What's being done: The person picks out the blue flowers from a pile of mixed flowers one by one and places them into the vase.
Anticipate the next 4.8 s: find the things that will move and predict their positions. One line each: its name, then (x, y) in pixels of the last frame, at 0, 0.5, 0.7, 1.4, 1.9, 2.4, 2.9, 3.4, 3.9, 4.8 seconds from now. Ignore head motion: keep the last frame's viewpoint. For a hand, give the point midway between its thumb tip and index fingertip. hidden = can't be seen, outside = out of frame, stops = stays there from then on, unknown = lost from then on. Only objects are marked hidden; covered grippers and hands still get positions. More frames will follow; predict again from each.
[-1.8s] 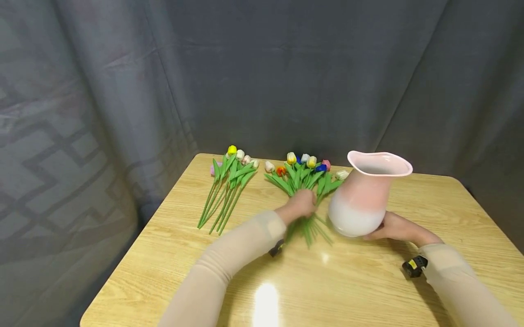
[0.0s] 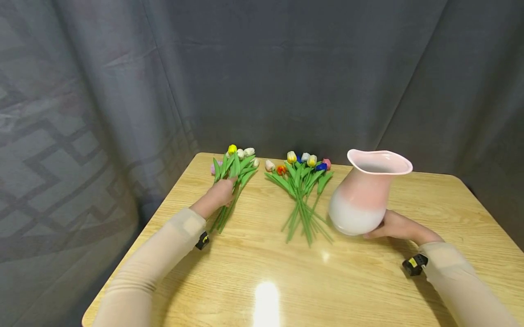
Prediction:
yellow and white tulip: (299, 189) (299, 189) (299, 189) (299, 189) (299, 189) (299, 186) (296, 186) (268, 158) (229, 168) (225, 176)

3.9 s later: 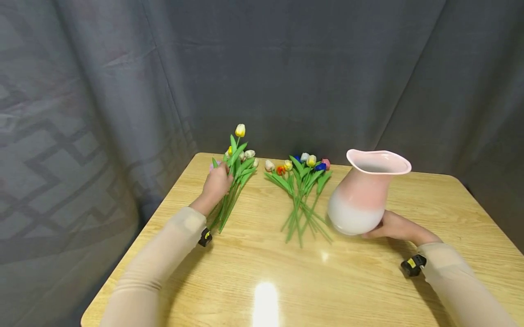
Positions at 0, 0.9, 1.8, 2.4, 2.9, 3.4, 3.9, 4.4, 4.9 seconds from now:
yellow and white tulip: (294, 193) (294, 193) (294, 193) (293, 194) (276, 165) (237, 151) (227, 167) stops
left hand: (232, 174) (224, 178) (293, 196) (298, 199) (279, 172) (237, 153) (225, 168) (229, 174) (231, 173)

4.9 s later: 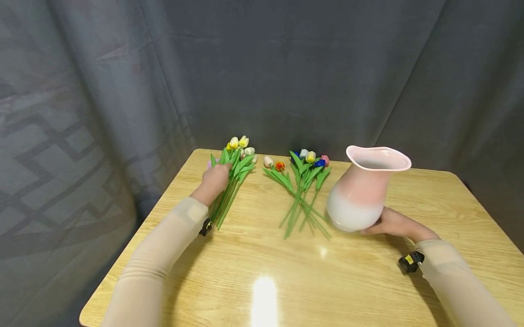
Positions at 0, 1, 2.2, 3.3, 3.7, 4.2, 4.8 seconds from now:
yellow and white tulip: (300, 185) (300, 185) (298, 181) (225, 157) (226, 165) (227, 165) (229, 162)
left hand: (230, 170) (299, 190) (302, 188) (227, 157) (229, 168) (231, 170) (232, 164)

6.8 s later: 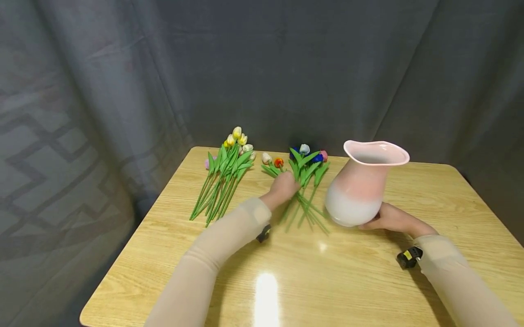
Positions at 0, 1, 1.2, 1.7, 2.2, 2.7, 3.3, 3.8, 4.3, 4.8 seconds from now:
orange tulip: (284, 172) (284, 172) (284, 172) (284, 172) (284, 172) (284, 172) (284, 172) (284, 172) (284, 172) (294, 188)

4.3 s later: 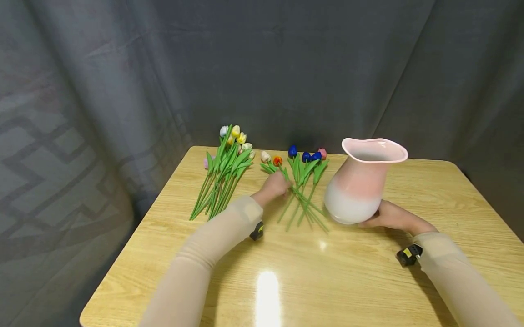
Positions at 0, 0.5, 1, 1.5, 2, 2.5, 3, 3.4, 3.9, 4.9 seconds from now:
orange tulip: (293, 187) (293, 187) (291, 187) (283, 182) (262, 161) (241, 166) (242, 180) (244, 178) (246, 172) (246, 172)
left hand: (293, 189) (295, 191) (292, 189) (286, 177) (267, 157) (249, 161) (247, 171) (251, 174) (255, 175) (266, 178)
right hand: (363, 215) (362, 215) (363, 215) (362, 215) (361, 214) (361, 214) (362, 214) (361, 214) (368, 206) (369, 203)

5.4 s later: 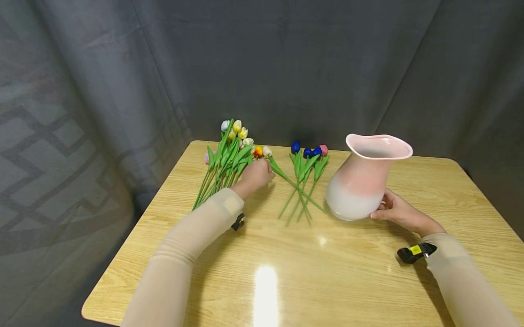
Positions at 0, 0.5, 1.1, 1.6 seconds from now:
pale pink tulip: (287, 178) (287, 178) (286, 178) (288, 159)
left hand: (274, 175) (279, 176) (287, 179) (291, 159)

